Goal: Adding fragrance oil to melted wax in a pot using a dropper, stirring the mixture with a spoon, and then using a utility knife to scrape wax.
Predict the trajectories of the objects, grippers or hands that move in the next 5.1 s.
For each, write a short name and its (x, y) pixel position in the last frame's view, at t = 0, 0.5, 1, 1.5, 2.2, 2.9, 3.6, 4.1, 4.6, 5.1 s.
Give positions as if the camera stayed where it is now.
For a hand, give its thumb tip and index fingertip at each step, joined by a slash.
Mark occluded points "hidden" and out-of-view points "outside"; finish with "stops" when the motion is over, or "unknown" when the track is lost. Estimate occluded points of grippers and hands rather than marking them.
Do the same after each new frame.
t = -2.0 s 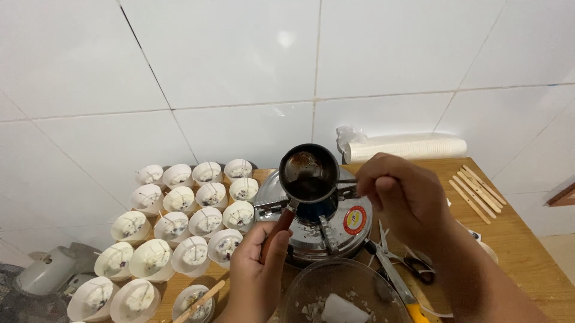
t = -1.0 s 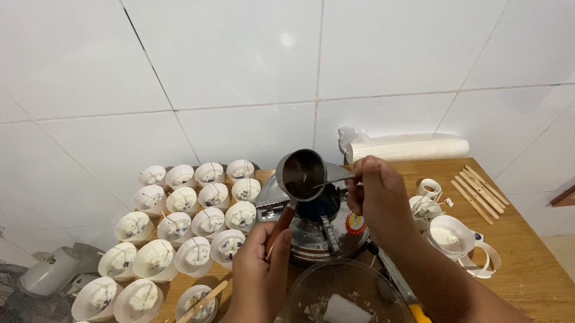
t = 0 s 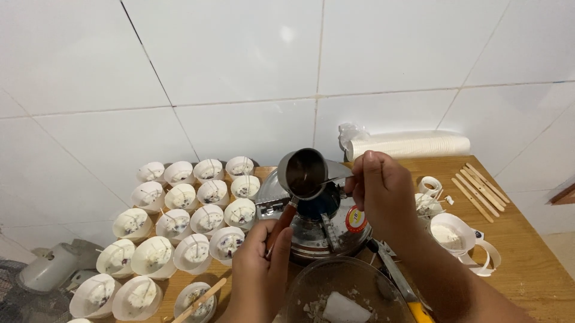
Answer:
small metal pot with wooden handle: (304, 175) (302, 172) (302, 173) (299, 170) (302, 173) (301, 173) (308, 184) (311, 193) (316, 198) (316, 198)
metal spoon: (334, 179) (328, 168) (332, 178) (328, 162) (332, 179) (332, 155) (326, 182) (334, 203) stops
left hand: (286, 229)/(291, 234) (286, 227)/(290, 233) (289, 229)/(292, 234) (283, 223)/(289, 231) (288, 227)/(289, 231) (280, 221)/(288, 235) (280, 219)/(294, 232) (287, 221)/(302, 221) (298, 233)/(276, 261) (306, 252)/(283, 243)
right hand: (372, 153)/(355, 179) (373, 176)/(349, 178) (369, 151)/(355, 175) (378, 149)/(356, 165) (364, 155)/(352, 179) (391, 146)/(362, 157) (344, 164)/(337, 160) (437, 193)/(422, 176) (463, 211)/(458, 207) (455, 212)/(455, 221)

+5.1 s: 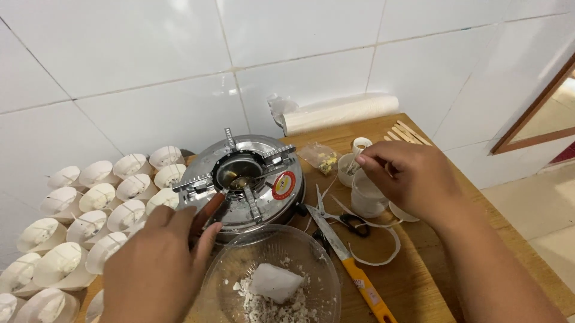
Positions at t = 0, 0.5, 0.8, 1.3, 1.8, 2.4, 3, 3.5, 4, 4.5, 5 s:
yellow-handled knife: (347, 261) (347, 261) (347, 261) (347, 261) (347, 261) (356, 260) (392, 219) (399, 215) (347, 265) outside outside
clear plastic bowl of wax: (272, 283) (272, 283) (272, 283) (272, 283) (272, 283) (272, 283) (272, 283) (266, 302) (276, 297) (287, 295) (296, 294)
left hand: (217, 228)/(196, 223) (217, 236)/(212, 214) (216, 238)/(207, 221) (202, 229)/(195, 219) (256, 278)/(248, 261) outside/(266, 289) outside/(230, 299) outside/(205, 309) outside/(206, 304) outside/(205, 319) outside/(220, 303)
right hand: (363, 159)/(366, 169) (341, 182)/(348, 186) (327, 199)/(321, 186) (318, 215)/(319, 209) (333, 255)/(363, 256) (355, 275)/(378, 269) (395, 223)/(403, 242) (412, 219)/(401, 238) (345, 266)/(361, 276) outside unknown

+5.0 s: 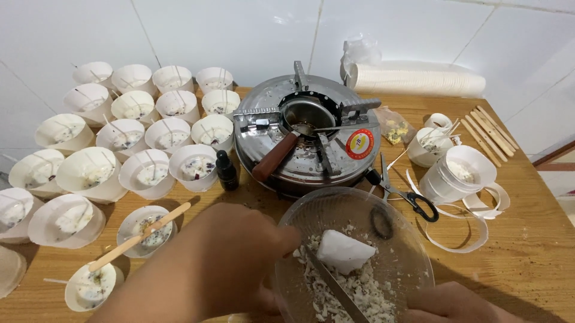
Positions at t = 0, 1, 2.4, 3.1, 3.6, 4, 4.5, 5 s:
yellow-handled knife: (383, 306) (427, 296) (411, 286) (408, 275) (397, 319) (395, 312) (460, 262) (452, 193)
left hand: (284, 312)/(274, 255) (282, 308)/(275, 255) outside/(282, 259) outside/(279, 260) outside/(280, 263) outside/(281, 263) (303, 311)/(281, 276) outside/(282, 277)

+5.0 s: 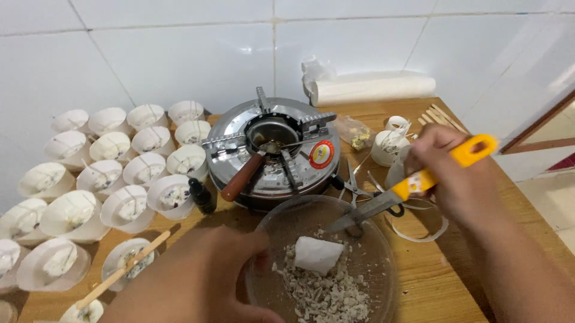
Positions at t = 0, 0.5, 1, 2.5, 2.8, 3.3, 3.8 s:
yellow-handled knife: (401, 190) (461, 172) (370, 237) (373, 231) stops
clear plastic bowl of wax: (320, 267) (299, 261) (293, 261) (293, 255) stops
white candle wick: hidden hidden hidden (415, 115) (401, 109) (302, 258) (271, 215)
left hand: outside/(253, 288) (244, 289)/(235, 269) (273, 298)/(243, 257) (252, 250)/(235, 240) (268, 247)/(238, 227) (292, 266)/(296, 238) (270, 234)/(275, 227)
right hand: (423, 137)/(431, 166) (520, 130)/(498, 160) (385, 257)/(381, 251) (412, 114)/(425, 120) (418, 102)/(418, 112) (327, 255)/(329, 250) (359, 248)/(392, 245)

